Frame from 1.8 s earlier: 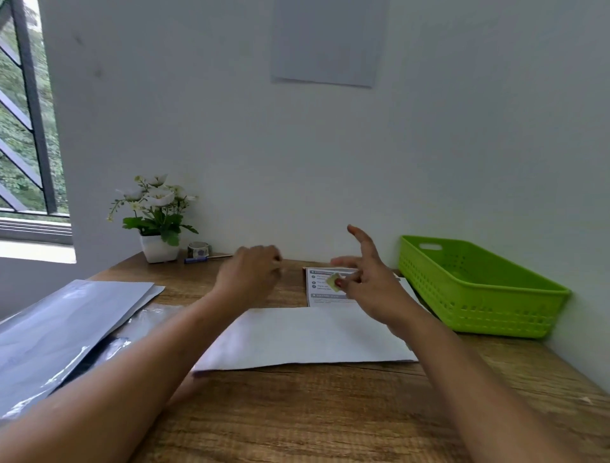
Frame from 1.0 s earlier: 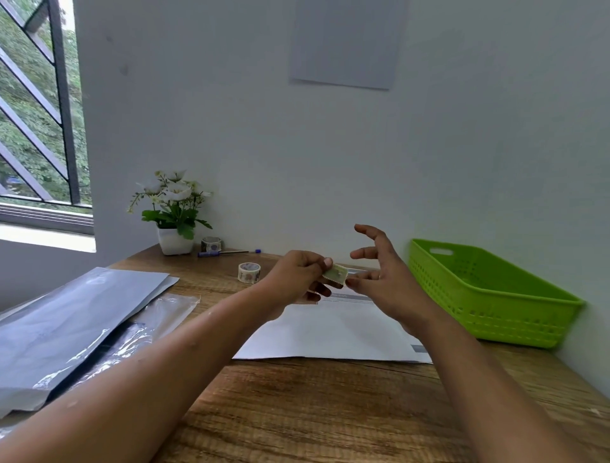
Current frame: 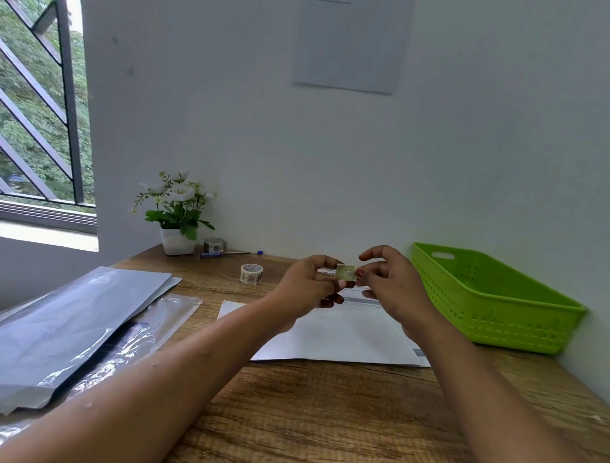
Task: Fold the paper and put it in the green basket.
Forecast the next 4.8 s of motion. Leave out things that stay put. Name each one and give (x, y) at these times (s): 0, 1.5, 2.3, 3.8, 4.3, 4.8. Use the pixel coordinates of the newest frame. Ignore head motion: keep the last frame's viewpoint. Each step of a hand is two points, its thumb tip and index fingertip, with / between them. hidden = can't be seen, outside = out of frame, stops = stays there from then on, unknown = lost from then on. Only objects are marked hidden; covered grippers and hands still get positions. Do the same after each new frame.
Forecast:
small green tape piece: (346, 273) (366, 310) (363, 317) stops
left hand: (346, 283)/(344, 271) (368, 325)/(370, 294) (366, 323)/(361, 309) (365, 319)/(353, 318) (367, 319)/(358, 315) (366, 318)/(358, 314)
right hand: (360, 271)/(360, 260) (370, 308)/(377, 293) (369, 314)/(372, 293) (373, 316)/(372, 306) (373, 316)/(372, 305) (374, 313)/(363, 310)

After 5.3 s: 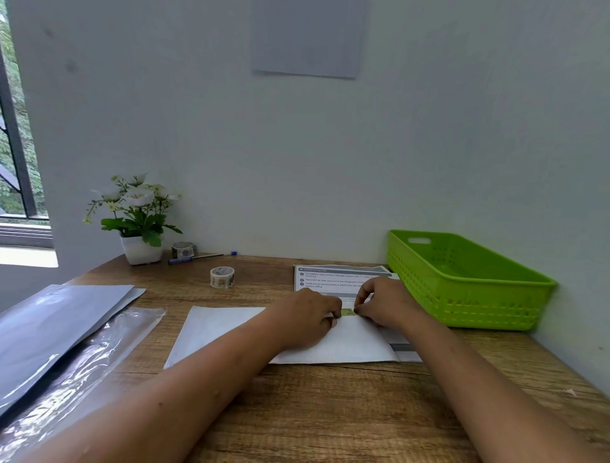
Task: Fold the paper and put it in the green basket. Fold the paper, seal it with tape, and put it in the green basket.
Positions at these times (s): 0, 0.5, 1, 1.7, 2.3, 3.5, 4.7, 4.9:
small green tape piece: (347, 312) (345, 312) (345, 312) (342, 311) (341, 312) (262, 225) hidden hidden
white envelope: (279, 336) (279, 336) (279, 336) (279, 336) (279, 336) (285, 269) (478, 257) (476, 272)
left hand: (336, 315)/(339, 314) (334, 314)/(337, 309) (333, 315)/(338, 305) (335, 316)/(331, 303) (337, 320)/(324, 304) (261, 245)/(259, 237) (465, 274)/(460, 265) (464, 279)/(452, 261)
right hand: (358, 307)/(357, 308) (349, 306)/(358, 304) (354, 301)/(364, 298) (347, 305)/(361, 303) (344, 314)/(361, 308) (308, 264)/(310, 277) (513, 259)/(530, 254) (502, 251)/(516, 258)

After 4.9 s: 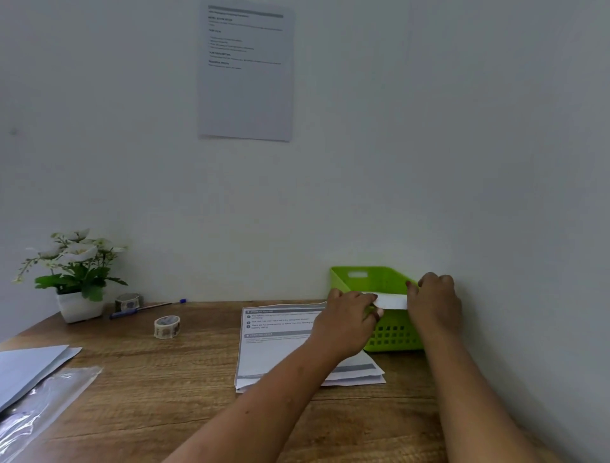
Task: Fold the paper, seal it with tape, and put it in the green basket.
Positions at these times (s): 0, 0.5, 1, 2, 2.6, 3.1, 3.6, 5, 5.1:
printed paper sheet: (295, 342) (295, 342) (295, 342) (286, 338) (279, 319) (207, 297) hidden (269, 367) (273, 362)
left hand: (380, 308)/(373, 293) (371, 310)/(359, 287) (250, 321)/(236, 304) (254, 302)/(251, 301) (227, 295)/(234, 293) (111, 283)/(111, 281) unknown
right hand: (411, 281)/(424, 286) (412, 257)/(421, 272) (285, 334)/(298, 320) (268, 343)/(289, 333) (289, 319)/(305, 305) (289, 308)/(303, 291) unknown

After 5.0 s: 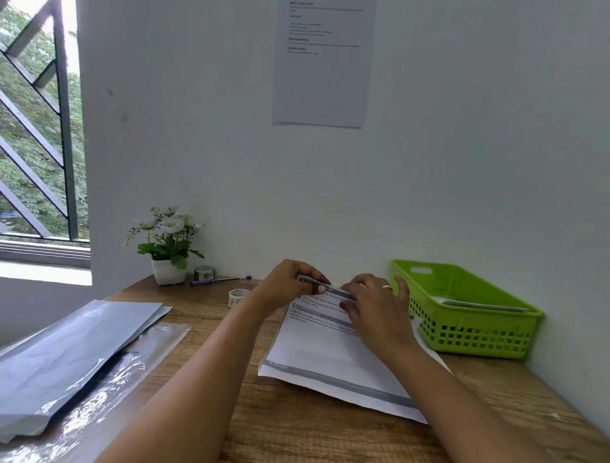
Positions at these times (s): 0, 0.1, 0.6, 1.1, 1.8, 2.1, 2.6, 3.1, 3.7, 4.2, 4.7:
printed paper sheet: (338, 348) (342, 344) (328, 337) (332, 335) (324, 352) (330, 349) (311, 333) (324, 323) (347, 331) stops
left hand: (326, 289)/(329, 285) (330, 288)/(331, 282) (292, 286)/(300, 282) (282, 312)/(293, 314) (307, 334)/(315, 325) (299, 334)/(301, 316) (280, 326)/(297, 321) (305, 313)/(294, 310) (303, 328)/(316, 314) (311, 338)/(310, 317) (315, 340)/(308, 314)
right hand: (347, 295)/(342, 287) (351, 290)/(341, 289) (367, 290)/(354, 290) (395, 307)/(372, 297) (330, 336)/(326, 325) (357, 332)/(368, 332) (326, 344)/(320, 328) (340, 324)/(336, 283) (299, 348)/(302, 323) (343, 335)/(361, 319) (366, 327)/(381, 320)

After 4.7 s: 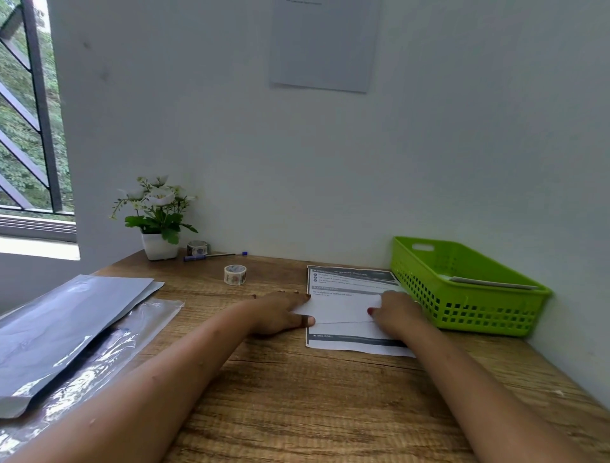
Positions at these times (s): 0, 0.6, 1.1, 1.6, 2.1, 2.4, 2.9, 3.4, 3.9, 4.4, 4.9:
printed paper sheet: (345, 308) (341, 303) (357, 269) (349, 302) stops
white envelope: (67, 327) (67, 327) (67, 327) (67, 327) (67, 330) (54, 333) (77, 309) (277, 235) (319, 246) (302, 243) (299, 293)
left hand: (315, 317)/(307, 291) (314, 318)/(304, 276) (315, 297)/(316, 255) (308, 296)/(312, 274) (153, 305)/(107, 284) (102, 311)/(42, 290) (32, 272)/(41, 247) (269, 268)/(284, 238) (295, 286)/(302, 252) (285, 266)/(292, 222) (298, 306)/(296, 297)
right hand: (366, 304)/(381, 297) (368, 310)/(382, 300) (384, 285)/(363, 282) (359, 305)/(342, 304) (159, 319)/(159, 319) (82, 354)/(96, 353) (96, 315)/(107, 287) (299, 246)/(309, 214) (321, 273)/(359, 235) (354, 259)/(330, 240) (305, 294)/(315, 297)

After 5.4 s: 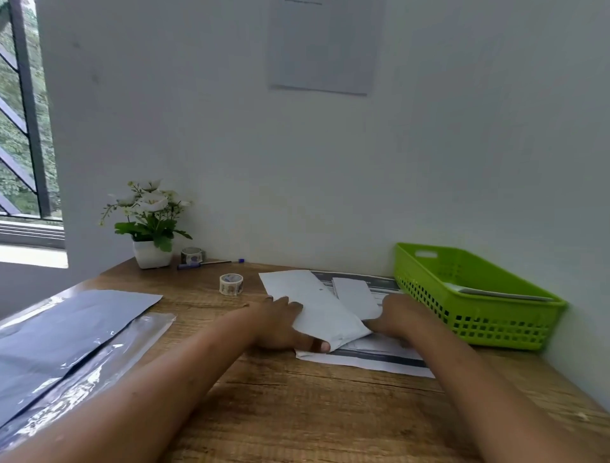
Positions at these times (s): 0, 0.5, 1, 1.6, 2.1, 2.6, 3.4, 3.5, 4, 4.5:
printed paper sheet: (356, 299) (356, 299) (356, 299) (356, 299) (341, 299) (360, 309) (361, 320) (362, 318) (396, 297) (375, 312)
white envelope: (312, 305) (309, 305) (302, 303) (286, 296) (285, 294) (284, 294) stops
left hand: (327, 343)/(302, 301) (338, 340)/(341, 315) (340, 336)/(335, 328) (320, 306)/(314, 305) (314, 314)/(322, 319) (305, 317)/(314, 313) (300, 305)/(313, 306) (300, 307)/(313, 304) (302, 310)/(314, 300) (317, 310)/(321, 284)
right hand: (356, 322)/(380, 318) (370, 326)/(363, 318) (349, 322)/(370, 310) (331, 324)/(369, 310) (345, 330)/(355, 301) (358, 296)/(367, 296) (363, 327)/(385, 307) (368, 322)/(374, 307) (415, 288)/(393, 284) (416, 304)/(387, 298)

